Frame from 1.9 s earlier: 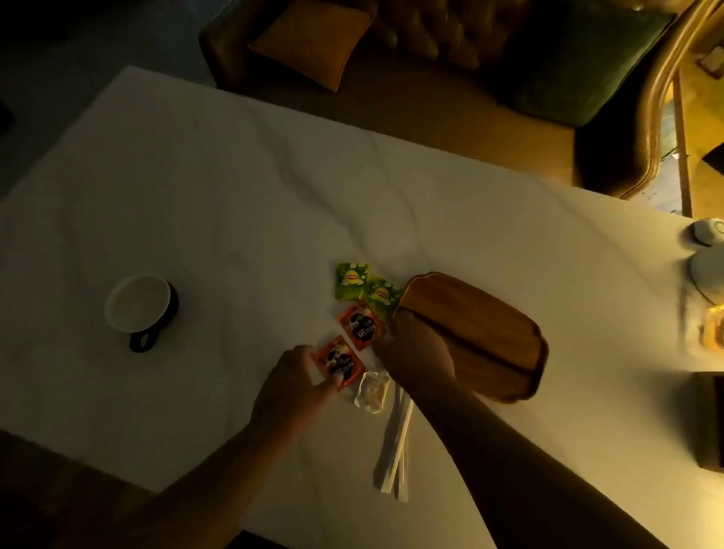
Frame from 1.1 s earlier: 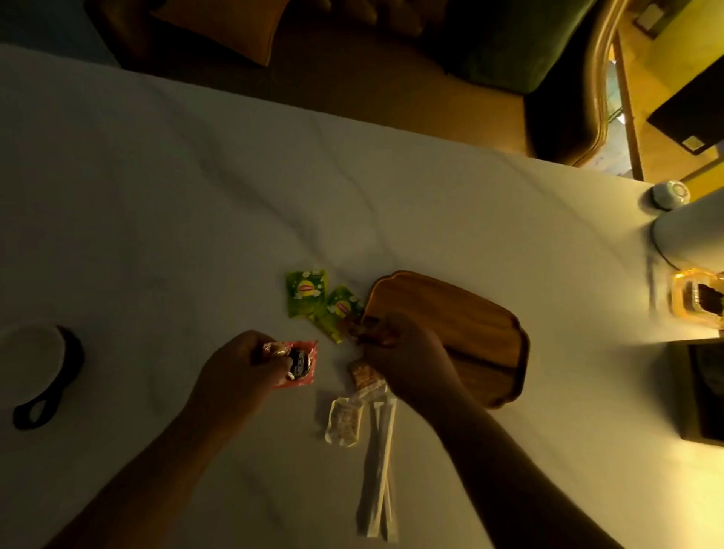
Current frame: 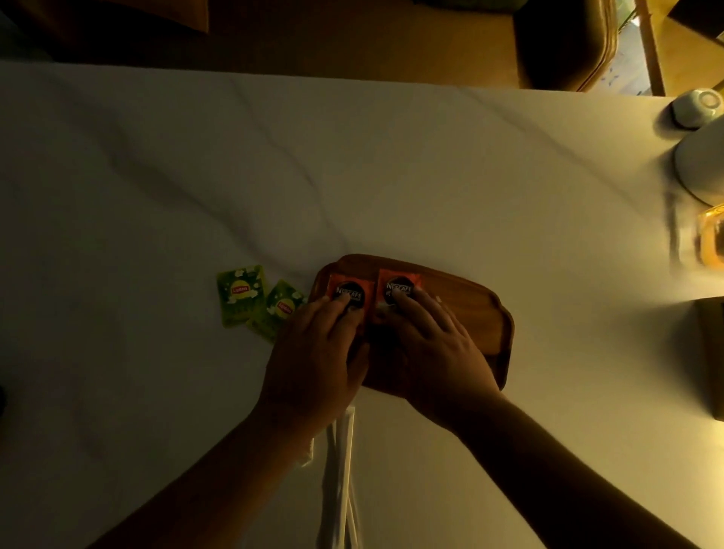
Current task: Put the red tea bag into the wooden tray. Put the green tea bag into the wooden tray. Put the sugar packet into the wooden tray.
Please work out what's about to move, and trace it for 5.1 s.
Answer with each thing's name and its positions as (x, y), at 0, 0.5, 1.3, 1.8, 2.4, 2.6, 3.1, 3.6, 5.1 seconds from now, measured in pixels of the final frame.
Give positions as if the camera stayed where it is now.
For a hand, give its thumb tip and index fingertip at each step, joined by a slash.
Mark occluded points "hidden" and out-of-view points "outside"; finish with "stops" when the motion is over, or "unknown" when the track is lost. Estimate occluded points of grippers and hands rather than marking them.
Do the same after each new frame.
red Nescafe sachet: (350, 299) (354, 276) stops
green Lipton tea bag: (241, 294) (241, 294) (243, 290) (216, 311) (341, 348) (342, 348) (339, 338) (340, 337) (339, 329)
green Lipton tea bag: (281, 310) (281, 310) (279, 313) (257, 325) (408, 360) (411, 362) (388, 352) (390, 345) (387, 344)
clear brown sugar packet: (326, 385) (326, 385) (326, 385) (326, 385) (326, 385) hidden hidden hidden (308, 395)
left hand: (364, 342)/(352, 308) (369, 323)/(355, 286) (244, 287)/(215, 272) (224, 313)/(204, 309) (346, 343)/(325, 323) (346, 364)/(327, 334) (358, 386)/(343, 355) (358, 385)/(343, 347) (296, 467)/(274, 427)
right hand: (385, 371)/(386, 303) (388, 339)/(389, 293) (279, 314)/(307, 288) (258, 322)/(266, 309) (405, 357)/(425, 343) (412, 379)/(431, 346) (392, 412)/(389, 366) (396, 405)/(392, 354) (297, 425)/(305, 382)

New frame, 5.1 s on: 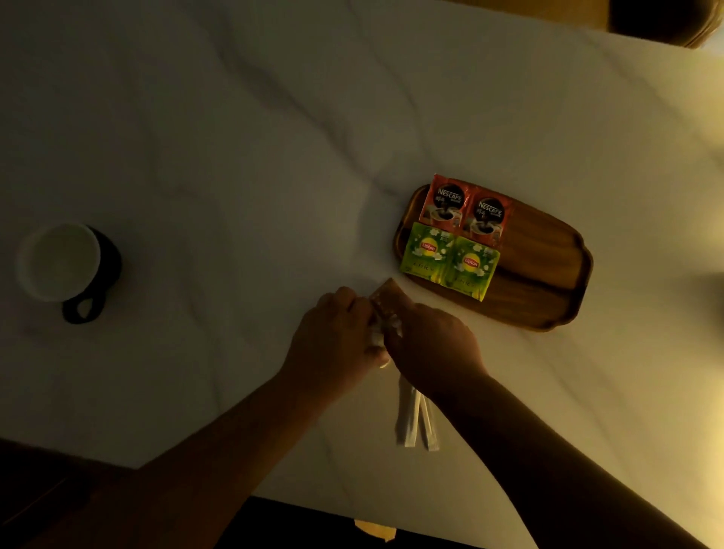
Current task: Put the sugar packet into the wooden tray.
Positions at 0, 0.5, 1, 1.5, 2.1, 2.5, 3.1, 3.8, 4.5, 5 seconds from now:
clear brown sugar packet: (388, 303) (394, 305) (433, 303) (546, 243) (521, 237) stops
clear brown sugar packet: (378, 343) (348, 329) (373, 291) (470, 279) (468, 284) (468, 284) (503, 296) (518, 292) (503, 284) (503, 287)
left hand: (382, 356)/(363, 321) (362, 326)/(349, 317) (397, 284)/(382, 280) (495, 266)/(477, 261) (490, 270)/(471, 266) (486, 270)/(470, 267) (518, 291)/(509, 282) (496, 322)/(490, 312) (472, 335)/(473, 285) (440, 358)/(409, 357)
right hand: (384, 322)/(392, 288) (396, 314)/(409, 304) (437, 312)/(450, 307) (558, 223)/(556, 231) (507, 287)/(516, 241) (498, 298)/(514, 238) (535, 273)/(516, 279) (532, 277)/(540, 275) (507, 335)/(506, 291) (441, 384)/(451, 370)

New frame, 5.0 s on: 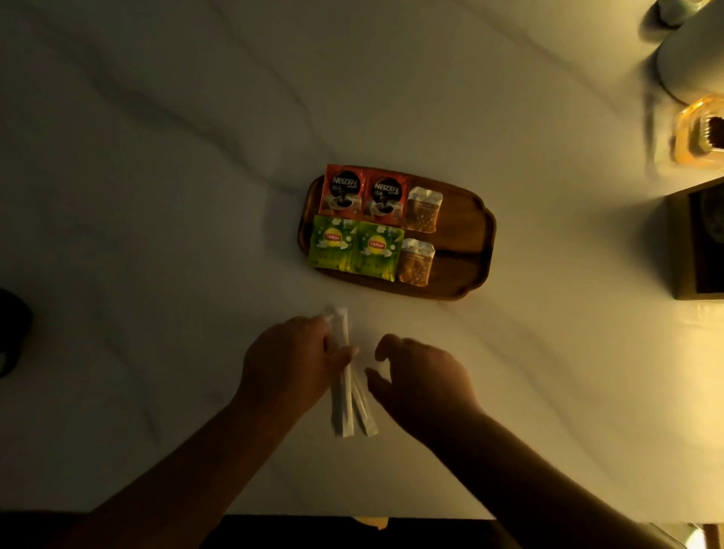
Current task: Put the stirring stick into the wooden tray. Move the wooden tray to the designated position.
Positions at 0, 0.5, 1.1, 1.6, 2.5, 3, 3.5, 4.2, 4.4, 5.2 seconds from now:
red Nescafe sachet: (344, 191) (344, 191) (344, 191) (344, 191) (344, 191) (344, 191) (344, 191) (344, 191) (344, 191) (408, 186)
red Nescafe sachet: (386, 197) (386, 197) (386, 197) (386, 197) (386, 197) (386, 197) (386, 197) (386, 197) (386, 197) (457, 201)
green Lipton tea bag: (334, 243) (334, 243) (334, 243) (334, 243) (334, 243) (334, 243) (334, 243) (334, 243) (334, 243) (396, 237)
green Lipton tea bag: (378, 250) (378, 250) (378, 250) (378, 250) (378, 250) (378, 250) hidden hidden hidden (433, 258)
clear brown sugar packet: (423, 209) (423, 209) (423, 209) (423, 209) (423, 209) (423, 209) (423, 209) (423, 209) (423, 209) (488, 232)
clear brown sugar packet: (415, 263) (415, 263) (415, 263) (415, 263) (415, 263) (415, 263) (415, 263) (415, 263) (415, 263) (464, 277)
white wrapped stirring stick: (344, 371) (316, 355) (401, 285) (455, 254) (448, 239) (447, 239) (443, 243) (443, 243) (443, 243) (504, 265)
white wrapped stirring stick: (358, 387) (391, 356) (438, 314) (476, 253) (457, 241) (456, 240) (458, 241) (454, 244) (454, 244) (517, 271)
wooden tray: (397, 233) (397, 233) (397, 233) (397, 233) (397, 233) (397, 233) (397, 233) (397, 233) (397, 233) (465, 245)
left hand: (356, 345)/(328, 350) (325, 350)/(314, 351) (414, 267)/(407, 260) (460, 230)/(448, 236) (438, 281)/(445, 249) (432, 273)/(446, 241) (422, 255)/(415, 224) (414, 255)/(406, 233) (417, 250)/(407, 228) (381, 183)/(375, 202)
right hand: (363, 370)/(373, 354) (338, 369)/(346, 375) (433, 314)/(446, 310) (475, 253)/(481, 253) (453, 296)/(445, 251) (456, 296)/(449, 246) (442, 264)/(445, 217) (419, 256)/(422, 211) (421, 256)/(428, 212) (542, 280)/(537, 275)

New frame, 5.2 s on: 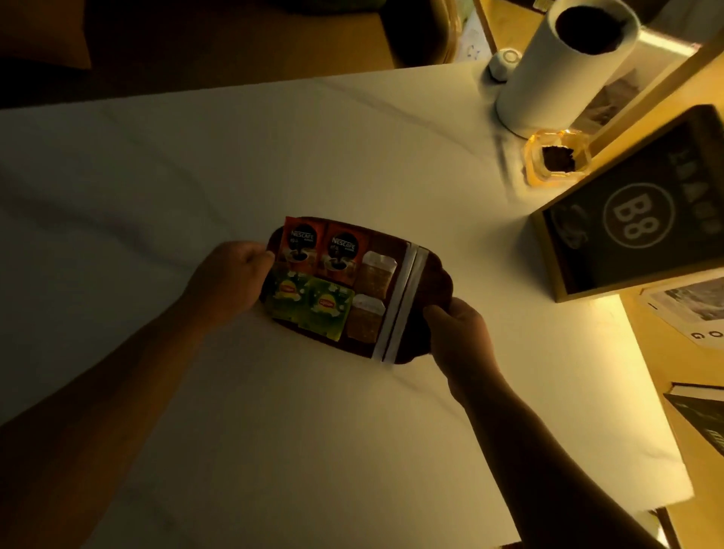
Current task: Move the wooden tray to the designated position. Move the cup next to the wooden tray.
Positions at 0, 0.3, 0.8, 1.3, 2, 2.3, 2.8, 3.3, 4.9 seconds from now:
red Nescafe sachet: (301, 245) (382, 215) (406, 187) (406, 187) (406, 188) (406, 188) (509, 226) (506, 227) hidden
red Nescafe sachet: (342, 252) (395, 260) (396, 262) (475, 266) (513, 262) stops
green Lipton tea bag: (290, 295) (328, 292) (329, 278) (411, 255) (458, 231) stops
green Lipton tea bag: (326, 309) (364, 295) (363, 297) (433, 283) (468, 262) stops
clear brown sugar packet: (376, 275) (421, 286) (421, 288) (493, 301) (523, 296) stops
clear brown sugar packet: (365, 319) (393, 319) (394, 320) (453, 320) (480, 300) stops
white wrapped stirring stick: (395, 302) (421, 315) (422, 318) (482, 330) (506, 319) stops
white wrapped stirring stick: (406, 306) (431, 322) (432, 324) (489, 340) (508, 329) stops
wooden tray: (355, 291) (399, 302) (394, 299) (464, 299) (497, 285) stops
left hand: (266, 249)/(269, 266) (375, 210)/(363, 226) (327, 241)/(318, 240) (422, 217)/(416, 217) (447, 176)/(419, 160) (416, 190)/(383, 171) (519, 209)/(507, 208) (510, 204)/(489, 198) unknown
right hand: (428, 311)/(423, 306) (460, 328)/(459, 324) (462, 332)/(467, 323) (516, 355)/(506, 362) (526, 349)/(513, 373) (528, 347)/(514, 373) (531, 345)/(517, 370) (531, 347)/(517, 372) outside

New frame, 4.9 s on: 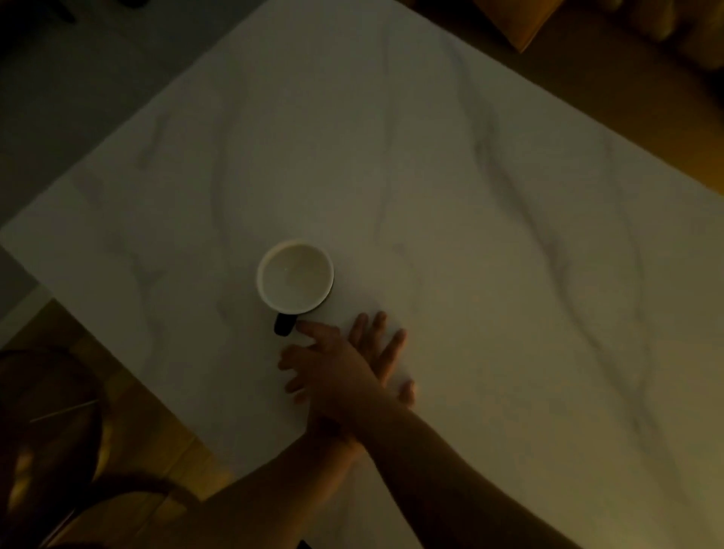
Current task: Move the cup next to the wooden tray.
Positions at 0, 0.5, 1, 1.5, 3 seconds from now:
dark cup with white interior: (295, 278) (335, 281) outside outside outside
right hand: (290, 340)/(302, 325) (351, 313)/(333, 327) outside outside outside

